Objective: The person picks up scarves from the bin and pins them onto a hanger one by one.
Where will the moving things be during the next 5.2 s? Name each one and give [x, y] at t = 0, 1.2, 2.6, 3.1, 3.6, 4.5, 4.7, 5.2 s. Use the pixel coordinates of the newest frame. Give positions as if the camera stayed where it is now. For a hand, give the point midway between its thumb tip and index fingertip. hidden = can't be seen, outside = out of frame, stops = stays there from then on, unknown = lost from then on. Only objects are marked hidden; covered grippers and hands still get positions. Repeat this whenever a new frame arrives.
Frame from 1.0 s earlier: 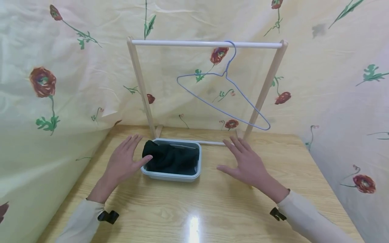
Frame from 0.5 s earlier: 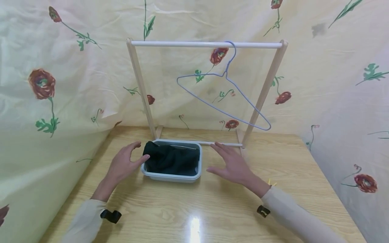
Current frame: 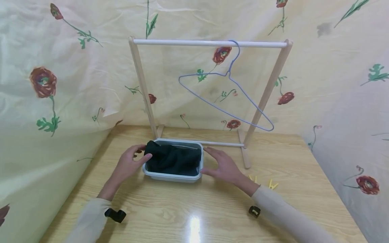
dark green scarf: [173, 159] [172, 158] [177, 160] [177, 159] [174, 158] [170, 155] [168, 154] [166, 150]
left hand: [155, 150] [155, 149] [171, 154] [169, 160] [166, 154] [163, 142] [162, 138] [160, 131]

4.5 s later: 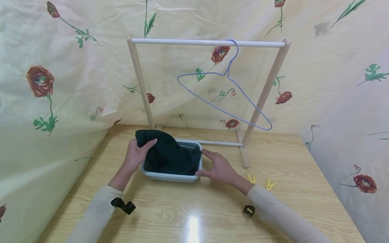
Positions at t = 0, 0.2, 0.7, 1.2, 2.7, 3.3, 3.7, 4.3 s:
dark green scarf: [168, 155] [167, 153] [165, 150] [164, 145] [160, 135] [162, 135] stops
left hand: [162, 141] [161, 138] [158, 131] [155, 120] [149, 103] [152, 101] [152, 101] [152, 98]
right hand: [205, 161] [205, 161] [205, 162] [205, 161] [245, 105] [254, 95] [252, 98] [254, 93]

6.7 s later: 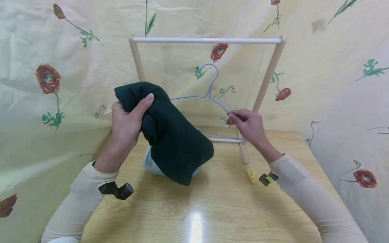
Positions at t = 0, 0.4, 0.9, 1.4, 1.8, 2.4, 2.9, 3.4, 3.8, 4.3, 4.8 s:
dark green scarf: [170, 132] [174, 133] [173, 128] [172, 126] [172, 126] [180, 130] [187, 135] [184, 136] [187, 139] [183, 141] [183, 142]
blue wire hanger: [208, 96] [204, 105] [199, 113] [195, 116] [193, 114] [191, 112] [192, 110] [193, 108] [190, 105] [193, 106] [193, 104]
left hand: [157, 96] [158, 96] [158, 92] [159, 92] [161, 92] [175, 103] [185, 109] [181, 109] [183, 109] [177, 116] [177, 118]
right hand: [235, 116] [231, 124] [225, 132] [220, 135] [218, 135] [217, 135] [219, 132] [220, 129] [217, 130] [221, 127] [223, 124]

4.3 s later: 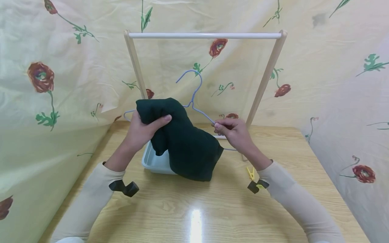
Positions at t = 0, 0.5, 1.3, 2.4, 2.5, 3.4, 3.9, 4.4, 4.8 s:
dark green scarf: [182, 140] [182, 140] [184, 144] [182, 145] stops
left hand: [175, 114] [175, 116] [176, 124] [170, 131] [168, 130] [161, 136] [153, 125] [150, 132] [145, 124]
right hand: [221, 125] [222, 122] [224, 121] [223, 120] [224, 120] [225, 120] [226, 120] [227, 119] [227, 116]

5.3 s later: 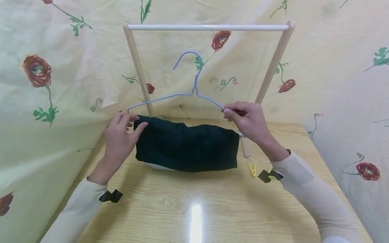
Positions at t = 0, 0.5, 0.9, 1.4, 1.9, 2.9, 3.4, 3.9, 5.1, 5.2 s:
dark green scarf: [186, 145] [183, 148] [183, 149] [185, 146] [187, 150] [189, 146] [189, 147] [188, 145] [193, 149] [194, 149]
blue wire hanger: [195, 92] [191, 92] [189, 92] [187, 94] [186, 93] [187, 92] [187, 88] [189, 89] [195, 90] [196, 90]
left hand: [150, 123] [208, 132] [217, 135] [216, 129] [219, 131] [218, 129] [218, 133] [214, 134] [193, 132] [194, 134]
right hand: [231, 111] [227, 111] [226, 112] [223, 114] [223, 113] [224, 114] [225, 110] [226, 110] [234, 110] [235, 110]

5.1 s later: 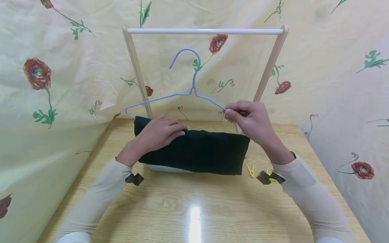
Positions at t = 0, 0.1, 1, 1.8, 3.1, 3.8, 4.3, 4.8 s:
left hand: [192, 133] [193, 135] [196, 135] [174, 131] [156, 118] [154, 111] stops

